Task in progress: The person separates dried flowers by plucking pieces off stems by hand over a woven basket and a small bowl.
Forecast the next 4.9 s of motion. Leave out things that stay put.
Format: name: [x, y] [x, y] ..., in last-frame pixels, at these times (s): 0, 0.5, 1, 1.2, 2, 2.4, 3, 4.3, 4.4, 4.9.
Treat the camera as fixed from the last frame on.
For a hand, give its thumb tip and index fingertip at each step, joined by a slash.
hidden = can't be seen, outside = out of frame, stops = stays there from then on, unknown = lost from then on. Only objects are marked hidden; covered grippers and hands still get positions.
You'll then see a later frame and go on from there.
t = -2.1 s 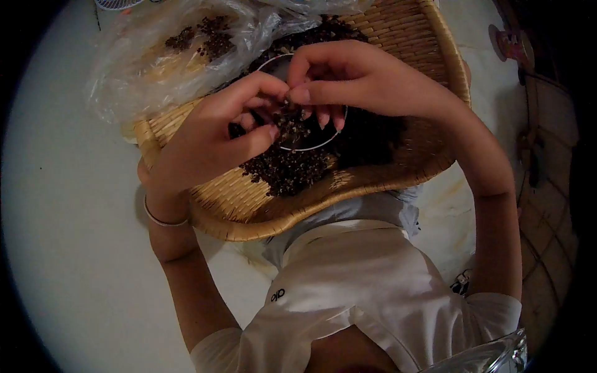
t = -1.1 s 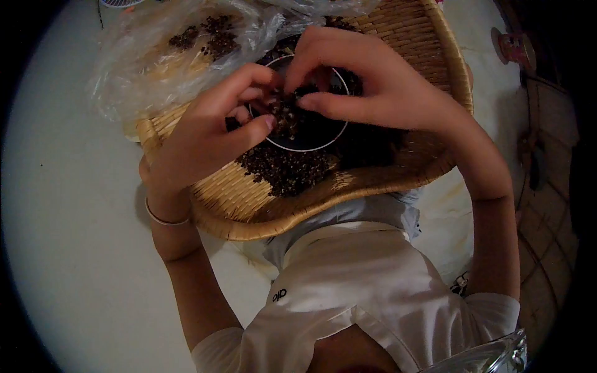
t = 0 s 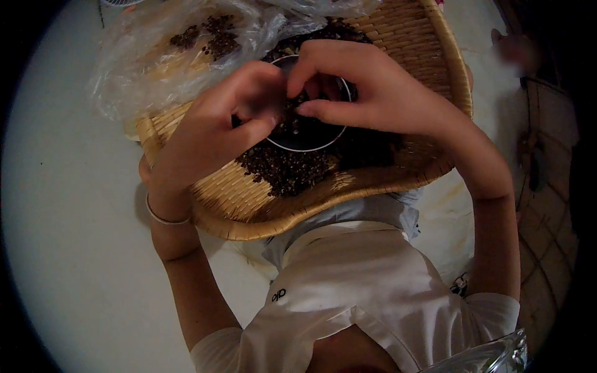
dried brown flower cluster: [283, 110] [271, 94] [266, 91] [264, 94] [251, 74] [246, 86] [244, 84] [253, 85] [254, 86] [266, 101]
left hand: [273, 117]/[280, 85] [280, 113]/[282, 83] [278, 103]/[282, 73] [283, 102]/[280, 66] [262, 69]/[278, 80] [284, 85]/[282, 81] [272, 84]/[275, 75] [281, 92]/[277, 80] [279, 92]/[275, 80] [291, 111]/[289, 95]
right hand: [312, 110]/[304, 93] [299, 108]/[304, 92] [304, 95]/[301, 84] [301, 89]/[298, 78] [325, 54]/[318, 64] [321, 64]/[317, 67] [323, 71]/[319, 69] [317, 86]/[317, 79] [318, 79]/[319, 78] [313, 100]/[315, 109]

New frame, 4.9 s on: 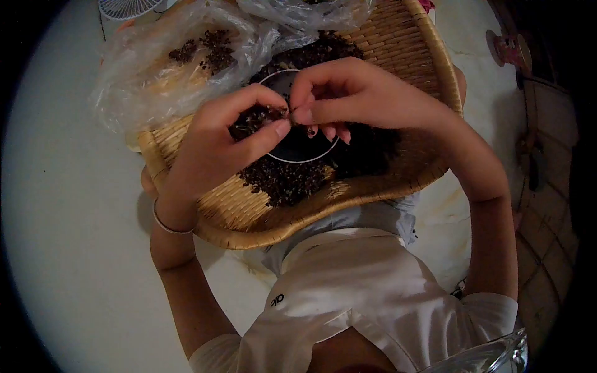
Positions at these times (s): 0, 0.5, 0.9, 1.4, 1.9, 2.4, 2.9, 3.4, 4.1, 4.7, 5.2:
dried brown flower cluster: [259, 118] [260, 120] [260, 119] [258, 120] [258, 121] [259, 123] [249, 115] stops
right hand: [302, 117]/[306, 125] [306, 114]/[303, 126] [311, 101]/[305, 120] [311, 113]/[308, 126] [304, 110]/[298, 132] [308, 118]/[302, 136] [308, 111]/[305, 131] [308, 120]/[305, 131] [308, 128]/[289, 108] [300, 119]/[290, 102] [299, 122]/[292, 106]

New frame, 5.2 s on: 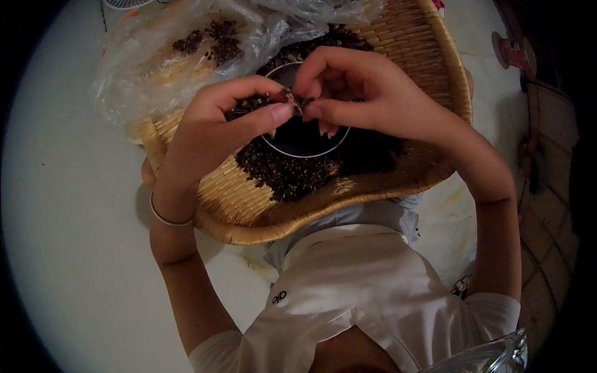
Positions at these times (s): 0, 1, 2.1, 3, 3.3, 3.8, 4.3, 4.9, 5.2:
dried brown flower cluster: [261, 102] [253, 97] [259, 106] [262, 107] [261, 105] [259, 106] [252, 106] stops
left hand: [285, 113]/[288, 104] [276, 103]/[282, 97] [283, 114]/[291, 103] [287, 119]/[285, 108] [282, 114]/[281, 106] stops
right hand: [314, 113]/[306, 97] [318, 102]/[306, 90] [317, 114]/[308, 96] [324, 100]/[313, 88] [340, 34]/[304, 67] [328, 47]/[305, 92] [325, 100]/[319, 96] [331, 100]/[320, 102] [324, 97]/[316, 99]

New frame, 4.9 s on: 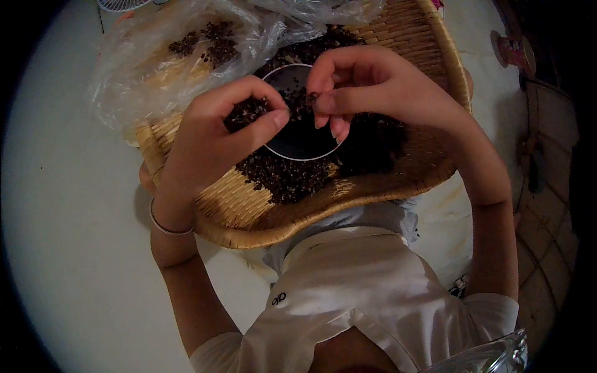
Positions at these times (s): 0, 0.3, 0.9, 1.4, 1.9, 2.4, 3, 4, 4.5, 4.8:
dried brown flower cluster: [247, 114] [247, 114] [150, 117] [197, 134] [301, 49] [302, 75] [289, 85] [292, 91] stops
right hand: [329, 106]/[318, 108] [321, 104]/[313, 104] [253, 3]/[250, 5] [247, 127]/[173, 104] [319, 67]/[303, 39] [304, 102]/[294, 72] [310, 103]/[287, 70] [311, 111]/[289, 77] stops

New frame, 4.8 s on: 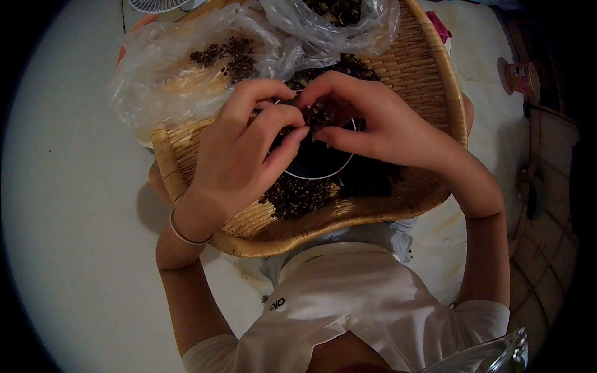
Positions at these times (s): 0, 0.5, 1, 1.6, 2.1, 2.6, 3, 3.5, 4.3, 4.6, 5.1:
dried brown flower cluster: [312, 117] [315, 118] [316, 118] [316, 118] [316, 120] [317, 106] [316, 109] [311, 104] stops
left hand: [297, 134]/[296, 117] [300, 138]/[303, 122] [299, 138]/[302, 122] [298, 139]/[305, 120] [298, 139]/[301, 123] [294, 128]/[295, 113] [292, 129]/[293, 117] [296, 129]/[295, 102] [298, 126]/[287, 86] stops
right hand: [324, 136]/[308, 104] [324, 138]/[310, 108] [325, 138]/[311, 109] [326, 139]/[312, 111] [328, 139]/[312, 109] [332, 127]/[318, 94] [333, 128]/[318, 96] [331, 126]/[316, 92] stops

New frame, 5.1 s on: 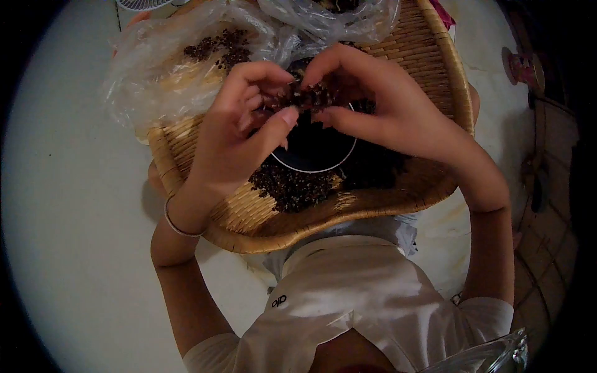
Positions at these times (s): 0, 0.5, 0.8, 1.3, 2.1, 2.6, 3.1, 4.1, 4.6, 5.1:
left hand: [293, 115]/[284, 77] [289, 116]/[283, 80] [284, 112]/[278, 87] [289, 112]/[280, 85] [296, 120]/[290, 95] [297, 121]/[288, 98] [292, 121]/[285, 102] [291, 116]/[285, 100] [282, 111]/[282, 74] [276, 102]/[280, 73]
right hand: [326, 116]/[314, 83] [327, 114]/[317, 83] [327, 112]/[317, 84] [326, 113]/[314, 88] [327, 113]/[308, 85] [324, 118]/[307, 93] [327, 121]/[304, 94] [324, 119]/[311, 94] [330, 111]/[312, 75] [327, 128]/[310, 84]

